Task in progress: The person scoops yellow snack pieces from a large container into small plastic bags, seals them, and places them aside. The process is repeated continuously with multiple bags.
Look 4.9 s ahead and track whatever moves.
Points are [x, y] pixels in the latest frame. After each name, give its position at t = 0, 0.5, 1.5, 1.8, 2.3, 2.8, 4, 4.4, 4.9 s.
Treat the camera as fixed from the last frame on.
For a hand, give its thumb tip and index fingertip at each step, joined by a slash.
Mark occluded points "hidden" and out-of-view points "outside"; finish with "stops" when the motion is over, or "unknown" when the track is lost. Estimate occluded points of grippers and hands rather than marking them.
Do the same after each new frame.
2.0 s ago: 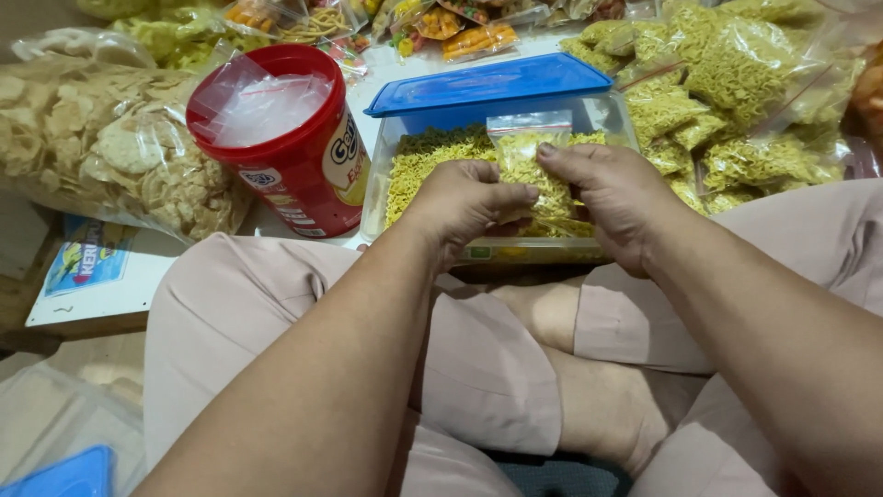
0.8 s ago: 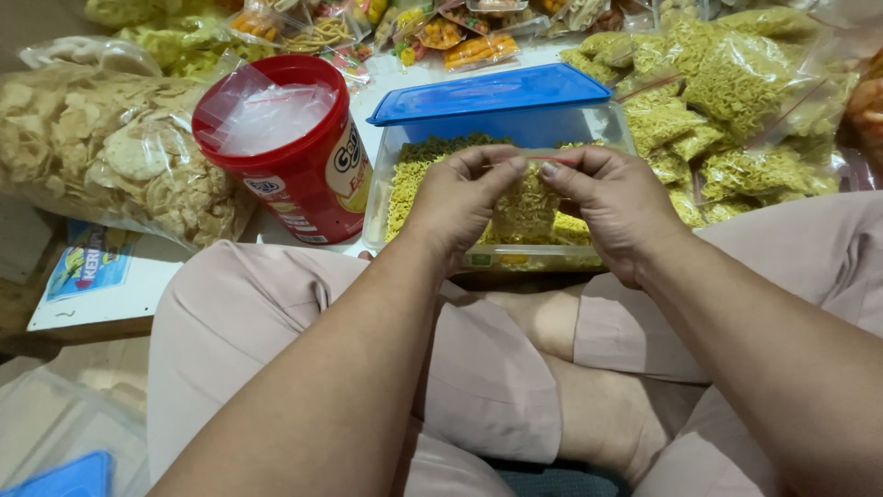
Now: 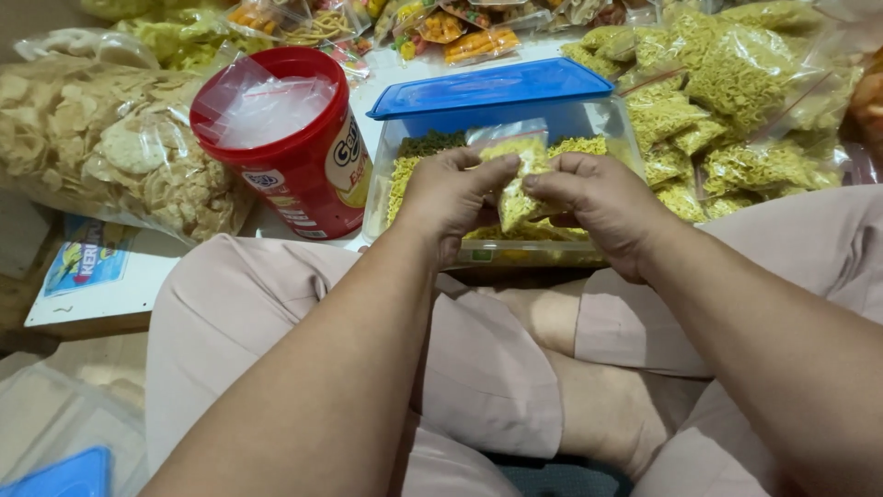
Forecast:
small zip bag of yellow snacks: [515, 173] [526, 168] [788, 27] stops
small zip bag for yellow snacks: hidden hidden hidden [256, 82] [282, 30] [514, 143] [517, 183] [517, 187] [507, 196]
left hand: [525, 157]/[489, 167] [523, 155]/[505, 163] [302, 116]/[239, 107] [256, 117]/[260, 128] [266, 32]/[285, 81] [427, 115]/[449, 126] [530, 196]/[503, 143] [509, 183]/[506, 191] [522, 220]/[499, 207]
right hand: [521, 181]/[534, 189] [525, 177]/[541, 186] [535, 214]/[537, 204] [540, 221]/[538, 206] [526, 200]/[523, 178] [543, 154]/[549, 167] [533, 189]/[524, 176] [537, 180]/[539, 160] [519, 210]/[517, 208]

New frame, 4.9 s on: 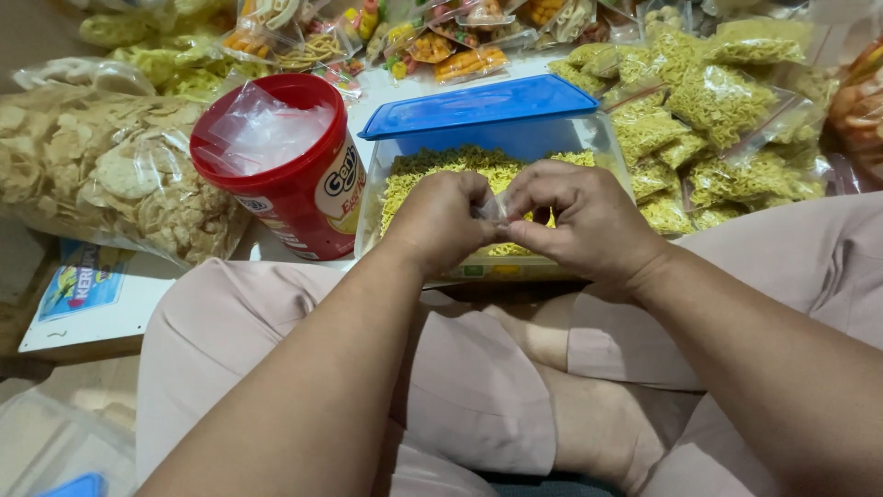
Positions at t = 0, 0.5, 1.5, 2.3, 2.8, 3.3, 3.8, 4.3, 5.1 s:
small zip bag for yellow snacks: [494, 210] [490, 207] [430, 190] [419, 190] [441, 184] [464, 177] [435, 178] [412, 161] [456, 190]
clear plastic spoon: hidden hidden [540, 219] [528, 225] [518, 208] [504, 159] [562, 184] [533, 199] [495, 157]
left hand: [510, 233]/[487, 220] [525, 254]/[517, 225] [458, 219]/[427, 189] [423, 217]/[412, 191] [458, 236]/[441, 198] [501, 205]/[465, 160] [452, 194]/[435, 158] [422, 172]/[406, 141] [480, 216]/[443, 172]
right hand: [505, 224]/[502, 222] [503, 211]/[490, 227] [547, 226]/[544, 223] [554, 229]/[532, 231] [549, 204]/[528, 204] [535, 130]/[520, 118] [579, 141]/[569, 133] [548, 179]/[544, 179] [527, 112]/[525, 108]

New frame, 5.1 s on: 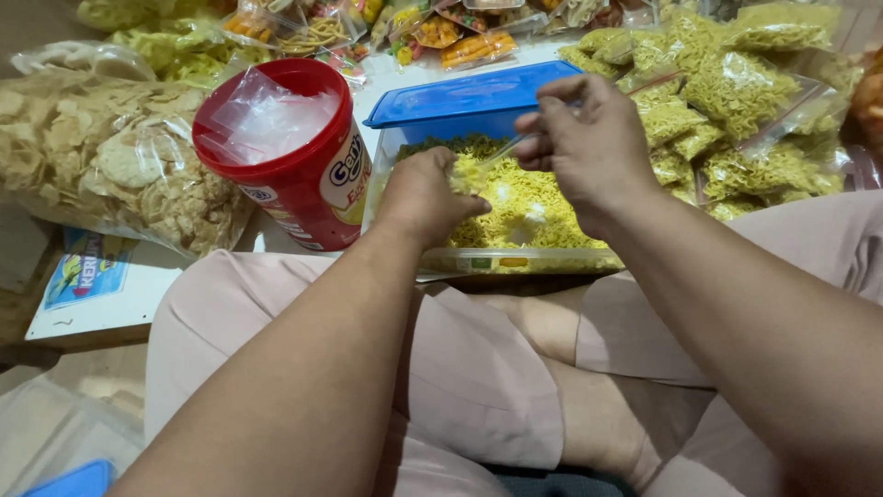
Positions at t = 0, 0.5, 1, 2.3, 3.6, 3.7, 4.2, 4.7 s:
small zip bag for yellow snacks: [465, 179] [428, 176] [406, 156] [458, 163] [450, 170] [468, 179] [512, 182] [517, 186]
clear plastic spoon: [508, 146] [562, 130] [531, 184] [496, 130] hidden hidden hidden hidden
left hand: [489, 207]/[452, 161] [446, 141]/[425, 127] [422, 132]/[388, 105] [479, 184]/[459, 134] [418, 108]/[424, 119] [437, 119]/[447, 128] [494, 149]/[492, 145] [496, 147]/[496, 142]
right hand: [542, 99]/[539, 95] [605, 99]/[605, 86] [531, 179]/[529, 170] [527, 87]/[525, 73] [511, 217]/[509, 196] [498, 226]/[510, 168] [543, 165]/[548, 140] [551, 160]/[544, 155]

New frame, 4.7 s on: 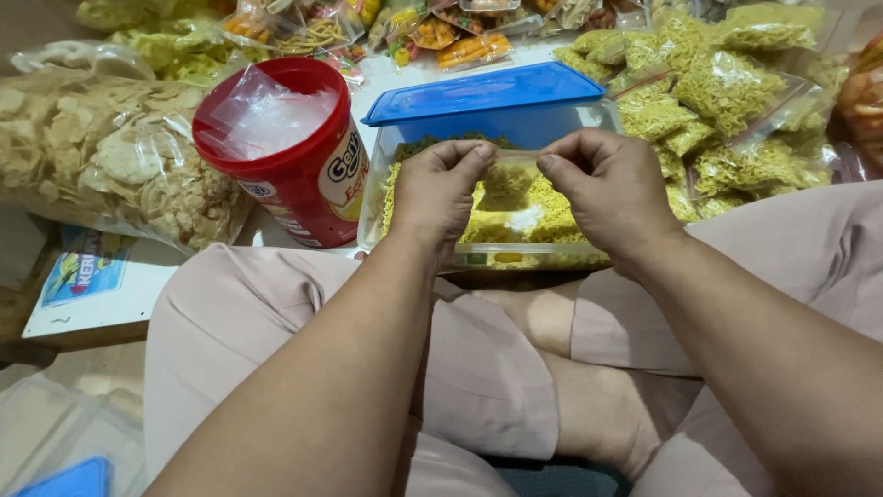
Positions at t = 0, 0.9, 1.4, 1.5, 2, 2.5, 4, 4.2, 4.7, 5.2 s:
small zip bag for yellow snacks: [509, 184] [517, 198] [520, 205] [520, 204] [522, 203] [501, 176] [664, 26] [785, 15] [815, 1] hidden
left hand: [488, 146]/[489, 142] [510, 180]/[512, 175] [520, 182]/[524, 179] [519, 185]/[524, 183] [523, 180]/[523, 173] [467, 134]/[470, 151] [458, 147]/[442, 154] [458, 150]/[449, 157] [428, 158]/[436, 157] [319, 103]/[287, 107]
right hand: [541, 157]/[535, 153] [536, 169]/[533, 160] [535, 171]/[528, 171] [531, 173]/[524, 174] [535, 163]/[527, 170] [513, 185]/[516, 194] [672, 35]/[673, 61] [784, 41]/[773, 32] [776, 20]/[771, 38] [680, 48]/[680, 41]

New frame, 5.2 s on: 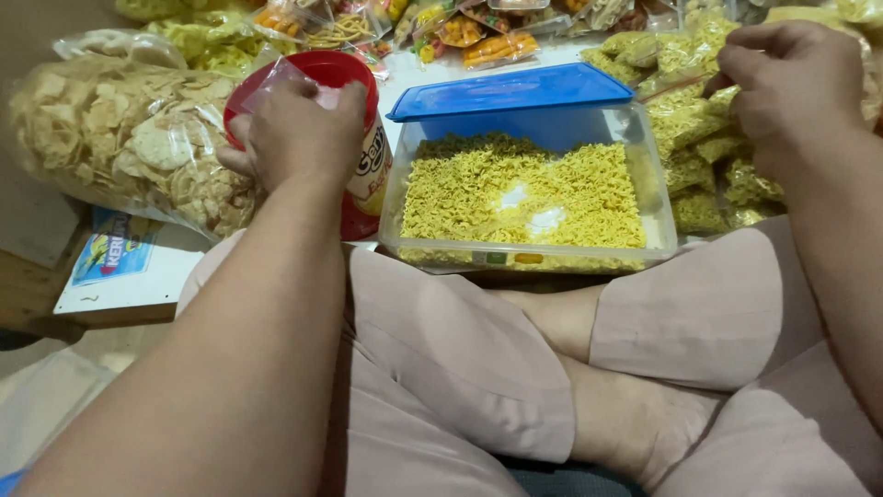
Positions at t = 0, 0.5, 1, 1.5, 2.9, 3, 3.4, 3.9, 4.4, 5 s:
small zip bag for yellow snacks: [276, 86] [313, 54] [499, 134] [520, 186] [516, 186] [519, 180] [472, 143] [463, 150] [454, 146] [500, 145]
clear plastic spoon: hidden hidden hidden hidden hidden hidden [551, 214] [570, 157] [587, 107] [552, 141]
left hand: [353, 91]/[321, 94] [244, 54]/[260, 67] [444, 125]/[450, 126] [455, 157]/[449, 148] [531, 212]/[507, 175] [549, 220]/[503, 129] [498, 170]/[467, 137] [470, 164]/[448, 143] [474, 150]/[445, 147] [515, 146]/[496, 136]
right hand: [723, 47]/[723, 40] [659, 94]/[656, 87] [551, 160]/[548, 155] [560, 174]/[554, 150] [544, 209]/[535, 209] [553, 198]/[551, 205] [543, 148]/[527, 142] [527, 210]/[511, 209] [593, 114]/[593, 104] [561, 132]/[560, 139]

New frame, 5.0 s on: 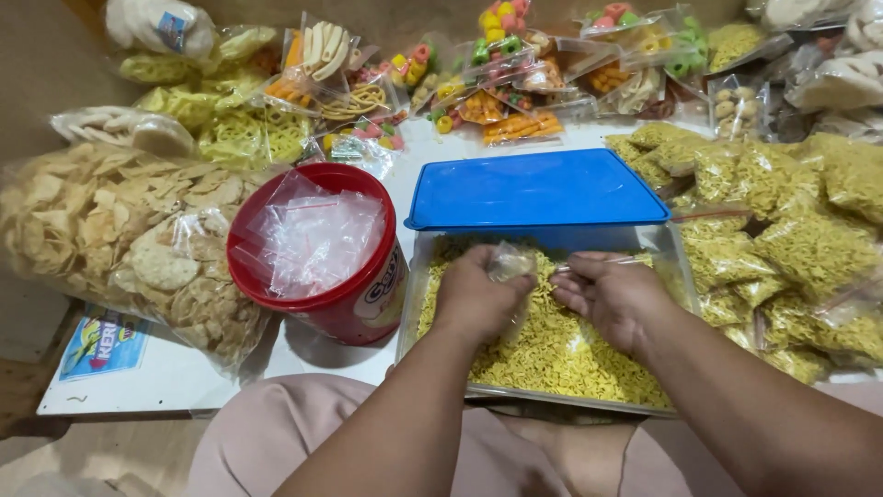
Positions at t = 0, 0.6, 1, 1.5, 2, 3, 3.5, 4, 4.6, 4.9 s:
small zip bag for yellow snacks: [512, 276] [487, 268] [490, 271] [461, 254] [478, 279] [490, 270] [448, 280] [475, 292] [486, 277] [485, 271]
clear plastic spoon: [563, 269] [548, 261] [516, 263] [579, 258] [555, 283] [514, 258] [575, 250] [560, 259] [542, 270] [504, 259]
left hand: [528, 286]/[506, 262] [483, 286]/[473, 254] [523, 289]/[488, 252] [479, 260]/[449, 247] [505, 297]/[485, 284] [508, 282]/[488, 259] [475, 265]/[463, 267] [486, 315]/[465, 305] [489, 296]/[479, 268] [500, 283]/[484, 254]
right hand: [571, 258]/[569, 259] [566, 243]/[568, 246] [514, 260]/[505, 250] [596, 249]/[594, 243] [563, 277]/[557, 283] [513, 253]/[513, 242] [603, 224]/[596, 228] [556, 274]/[549, 279] [569, 231]/[565, 238] [515, 244]/[506, 235]

